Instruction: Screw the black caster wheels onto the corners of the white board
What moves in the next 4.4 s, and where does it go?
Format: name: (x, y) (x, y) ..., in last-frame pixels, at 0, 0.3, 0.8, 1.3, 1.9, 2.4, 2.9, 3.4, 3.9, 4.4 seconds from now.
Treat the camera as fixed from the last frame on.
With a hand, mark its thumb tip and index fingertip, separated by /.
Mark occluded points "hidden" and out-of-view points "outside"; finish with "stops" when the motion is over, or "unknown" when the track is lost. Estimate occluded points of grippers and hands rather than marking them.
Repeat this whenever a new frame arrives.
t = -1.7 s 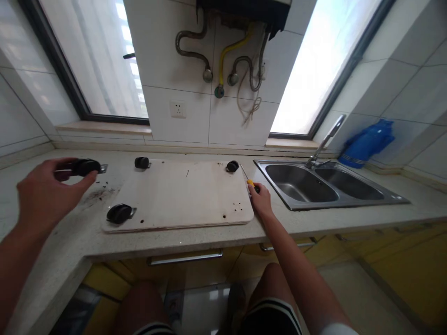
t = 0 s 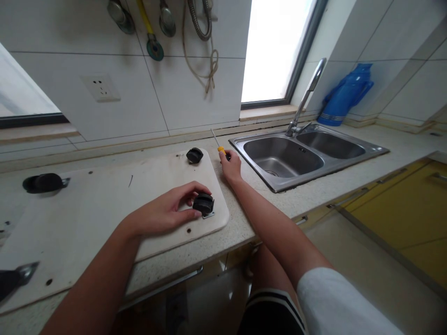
left hand: (202, 213)/(209, 195) (202, 213)/(212, 198) (200, 212)/(211, 198) (200, 212)/(211, 198) (201, 212)/(211, 198) (200, 214)/(210, 199) (201, 216)/(209, 199) (201, 218)/(208, 199) (203, 221)/(209, 198) (205, 225)/(211, 197)

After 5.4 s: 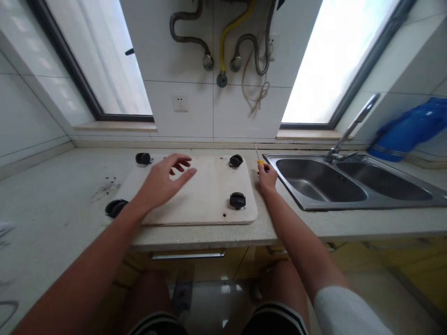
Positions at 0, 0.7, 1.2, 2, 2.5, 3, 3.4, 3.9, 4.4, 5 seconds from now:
yellow and black screwdriver: (261, 163) (262, 163) (279, 158) (227, 278) (238, 280) (311, 232) (301, 225) (279, 212) (265, 197) (257, 190)
small dark screw: hidden hidden hidden (188, 216) (193, 225) (266, 177) (257, 210) (244, 210) stops
left hand: (193, 169)/(188, 163) (117, 191)/(104, 197) (116, 167)/(116, 167) (180, 230)/(179, 222) (184, 235)/(190, 230) (239, 215)/(240, 190) (237, 209)/(238, 193) stops
right hand: (257, 162)/(260, 162) (259, 164)/(262, 165) (276, 158)/(277, 163) (233, 288)/(225, 273) (244, 288)/(241, 272) (319, 248)/(332, 249) (307, 224)/(332, 221) (281, 204)/(297, 197) (264, 189)/(263, 170) (251, 174)/(253, 164)

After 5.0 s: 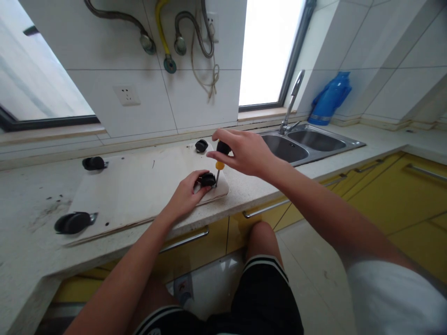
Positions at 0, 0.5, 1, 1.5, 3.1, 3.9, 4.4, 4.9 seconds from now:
yellow and black screwdriver: (220, 163) (221, 162) (218, 162) (221, 162) (224, 134) (224, 149) (225, 158) (223, 158)
right hand: (211, 149)/(212, 141) (211, 147)/(212, 137) (209, 155)/(206, 142) (210, 148)/(218, 144) (233, 112)/(238, 127) unknown

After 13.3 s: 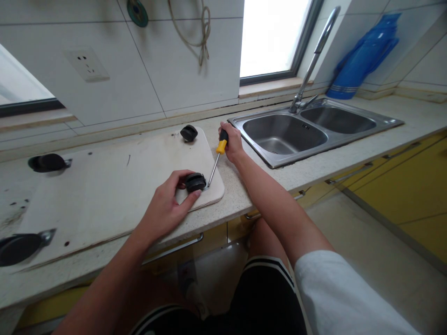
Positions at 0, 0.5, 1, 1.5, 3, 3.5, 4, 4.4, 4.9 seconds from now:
yellow and black screwdriver: (221, 148) (221, 148) (221, 148) (223, 147) (232, 152) (235, 151) (234, 159) (233, 171) (157, 236)
small dark screw: hidden hidden hidden hidden hidden hidden hidden outside (11, 206)
left hand: (200, 190)/(194, 175) (198, 190)/(194, 174) (199, 190)/(193, 174) (200, 189)/(195, 171) (26, 203)/(32, 207) outside outside outside outside/(35, 199)
right hand: (219, 116)/(221, 132) (218, 115)/(220, 132) (218, 116)/(221, 132) (221, 117)/(223, 131) (224, 127)/(229, 136) (227, 125)/(231, 137) unknown

